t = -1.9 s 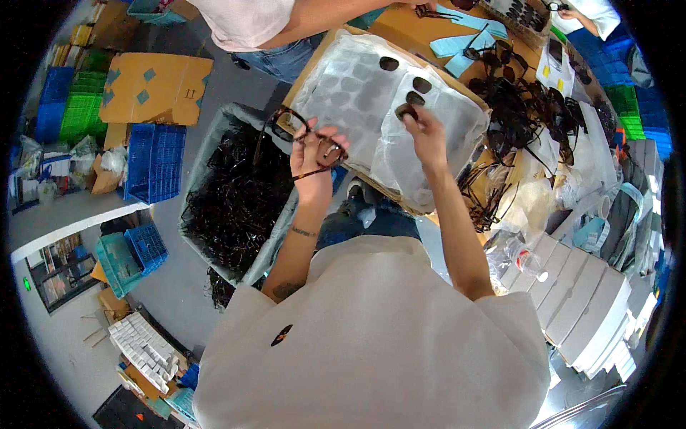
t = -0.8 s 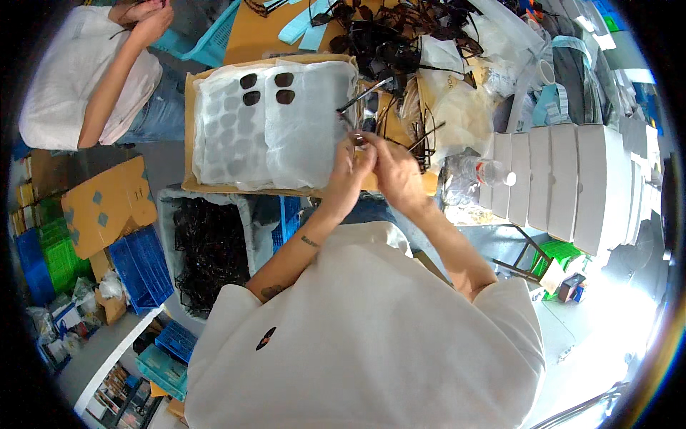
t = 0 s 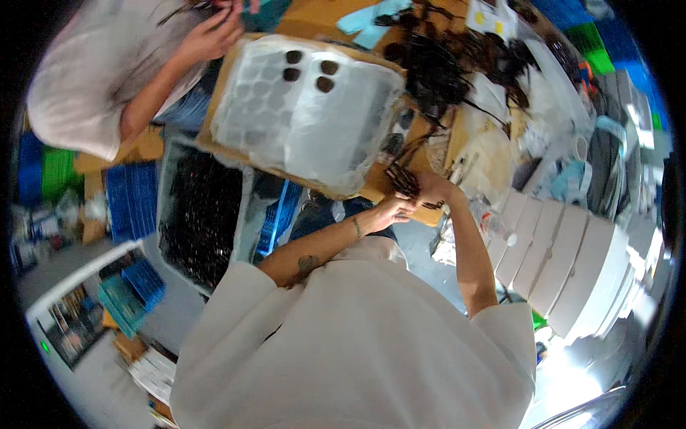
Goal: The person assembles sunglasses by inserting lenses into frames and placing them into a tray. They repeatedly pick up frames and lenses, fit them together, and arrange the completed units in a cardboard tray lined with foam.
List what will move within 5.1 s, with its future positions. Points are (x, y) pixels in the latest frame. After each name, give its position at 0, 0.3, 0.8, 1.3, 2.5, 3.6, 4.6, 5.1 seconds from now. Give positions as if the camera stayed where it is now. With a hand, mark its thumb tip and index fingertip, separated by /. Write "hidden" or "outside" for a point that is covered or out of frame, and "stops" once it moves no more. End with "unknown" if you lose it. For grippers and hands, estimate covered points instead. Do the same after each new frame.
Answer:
bunch of empty glasses frames: (405, 180) (429, 198) (224, 226) hidden hidden hidden hidden hidden
tortoiseshell glasses frame: hidden hidden hidden hidden hidden (409, 173) (241, 199) (244, 183)
left hand: (414, 205)/(414, 205) (428, 252)/(441, 235) (224, 261)/(205, 252) (186, 235)/(178, 235) (347, 215)/(351, 210) (404, 174)/(406, 159) (253, 214)/(235, 196) (241, 203)/(236, 188)
right hand: (416, 209)/(413, 187) (419, 230)/(423, 205) (214, 258)/(212, 242) (183, 222)/(179, 204) (530, 95)/(541, 97) (397, 170)/(399, 154) (300, 95)/(298, 91) (294, 94)/(300, 85)

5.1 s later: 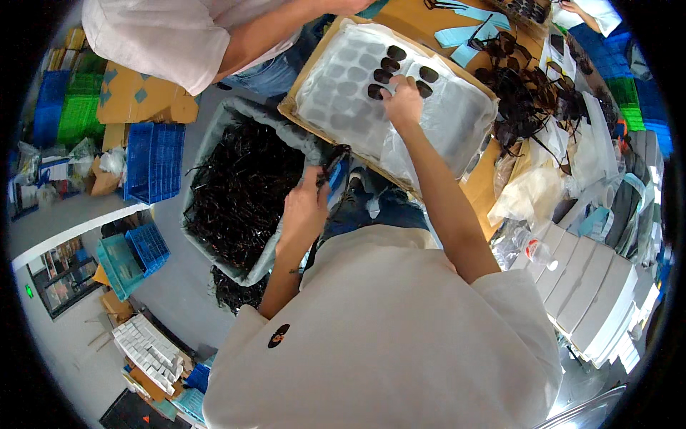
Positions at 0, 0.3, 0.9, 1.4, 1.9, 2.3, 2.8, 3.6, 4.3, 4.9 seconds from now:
tortoiseshell glasses frame: (333, 168) (391, 185) (446, 197) (459, 183) (453, 177) (385, 148) (360, 161) (479, 195) stops
tortoiseshell glasses frame: hidden hidden hidden hidden hidden hidden hidden hidden (600, 106) (413, 157)
dark sunglass lens: hidden hidden hidden hidden hidden (430, 130) (403, 114) stops
left hand: (323, 189)/(319, 171) (377, 184)/(384, 167) (447, 191)/(458, 182) (458, 190)/(468, 177) (456, 181)/(464, 169) (380, 159)/(387, 158) (375, 188)/(375, 190) (459, 226)/(467, 216) (475, 169)/(478, 159) (413, 155)/(417, 144)
right hand: (386, 90)/(393, 82) (402, 181)/(391, 167) (438, 195)/(435, 194) (451, 192)/(452, 181) (467, 185)/(453, 168) (432, 132)/(434, 128) (445, 108)/(451, 106) (558, 91)/(558, 84) (594, 113)/(594, 109) (420, 178)/(415, 163)

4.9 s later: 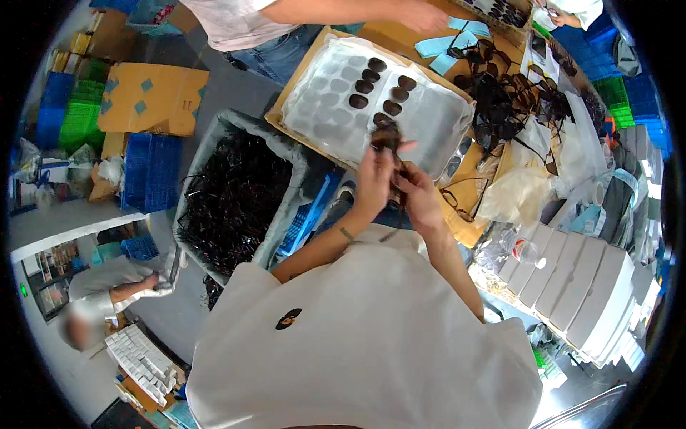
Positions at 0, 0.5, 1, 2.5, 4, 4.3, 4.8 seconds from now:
tortoiseshell glasses frame: (390, 159) (288, 165) (333, 167) (263, 163) (464, 200) stops
tortoiseshell glasses frame: hidden hidden hidden hidden (576, 149) (519, 174) (456, 196)
left hand: (389, 156)/(394, 146) (278, 161)/(292, 157) (327, 177)/(324, 166) (261, 172)/(279, 172) (507, 195)/(504, 184) (517, 151)/(517, 147) (473, 175)/(478, 161)
right hand: (398, 179)/(394, 165) (360, 116)/(366, 112) (347, 155)/(348, 141) (382, 132)/(389, 127) (571, 160)/(573, 161) (534, 181)/(530, 173) (445, 212)/(439, 202)

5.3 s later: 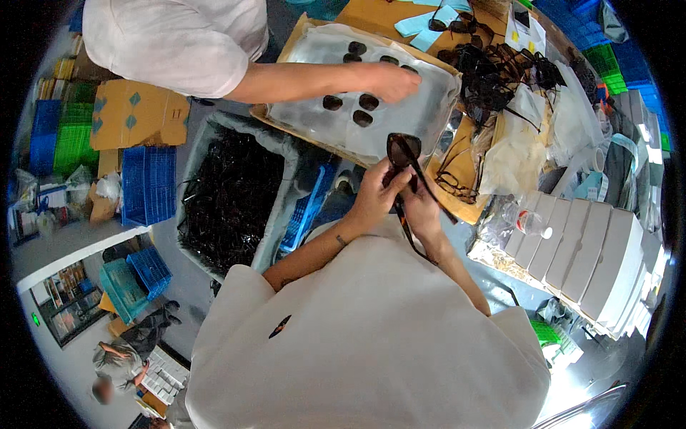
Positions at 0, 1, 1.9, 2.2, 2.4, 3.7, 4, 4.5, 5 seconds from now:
tortoiseshell glasses frame: (404, 169) (361, 174) (394, 158) (359, 150) (301, 154) (465, 164) (470, 155) (464, 181) (464, 181)
dark sunglass lens: hidden hidden hidden (381, 163) (362, 148) (328, 118) stops
left hand: (406, 173)/(408, 163) (335, 174)/(350, 159) (387, 170)/(395, 151) (364, 155)/(371, 140) (311, 150)/(319, 142) (467, 199)/(465, 177) (462, 194)/(479, 170) (441, 203)/(456, 180) (438, 199)/(452, 173)
right hand: (397, 184)/(398, 167) (360, 135)/(368, 131) (385, 173)/(380, 153) (373, 164)/(372, 153) (361, 157)/(359, 142) (471, 177)/(470, 167) (476, 172)/(476, 162) (496, 128)/(494, 129) (477, 85)/(484, 94)

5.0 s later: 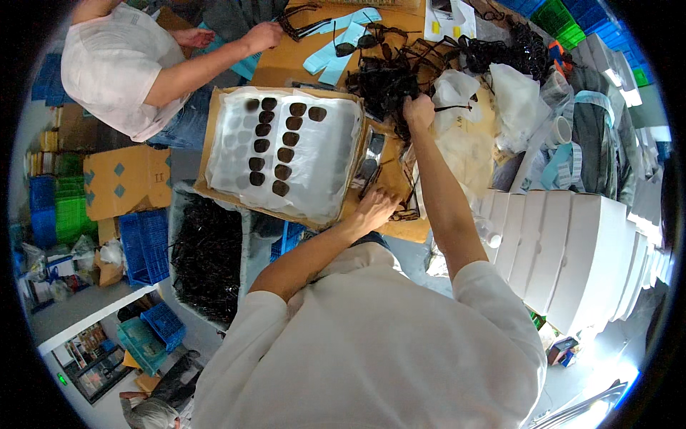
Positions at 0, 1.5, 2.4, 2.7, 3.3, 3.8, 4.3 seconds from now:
tortoiseshell glasses frame: (407, 107) (324, 192) (218, 244) (224, 237) (334, 215) (325, 207) (275, 179)
left hand: (386, 225)/(395, 195) (321, 199)/(319, 185) (211, 240)/(218, 237) (217, 238)/(227, 232) (285, 212)/(299, 194) (306, 207)/(313, 196) (247, 193)/(247, 176)
right hand: (404, 97)/(415, 103) (326, 201)/(318, 182) (265, 117)/(266, 115) (260, 117)/(267, 116) (324, 221)/(315, 211) (315, 210)/(318, 203) (285, 165)/(284, 161)

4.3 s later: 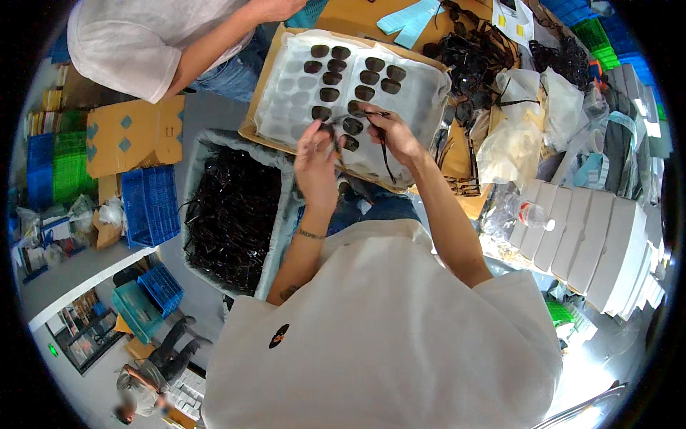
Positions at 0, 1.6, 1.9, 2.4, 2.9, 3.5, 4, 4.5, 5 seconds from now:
tortoiseshell glasses frame: (345, 131) (465, 176) (460, 170) stops
tortoiseshell glasses frame: hidden hidden (462, 103) (501, 95) (449, 163) (263, 154) (259, 186) (355, 149) (378, 149)
dark sunglass lens: (376, 132) (387, 101) stops
dark sunglass lens: hidden hidden hidden hidden hidden (346, 137) (305, 97) (299, 100) (299, 100)
left hand: (323, 141)/(321, 121) (459, 182)/(462, 174) (462, 184)/(469, 166) (467, 188)/(471, 161) (442, 169)/(443, 158) (264, 155)/(270, 144) (258, 190)/(263, 181) (313, 153)/(337, 134) (372, 138)/(379, 127)
right hand: (365, 116)/(357, 113) (484, 110)/(484, 110) (451, 100)/(471, 95) (504, 101)/(507, 104) (439, 177)/(435, 167) (345, 129)/(345, 119) (310, 89)/(311, 87) (369, 163)/(361, 154) (388, 145)/(384, 133)

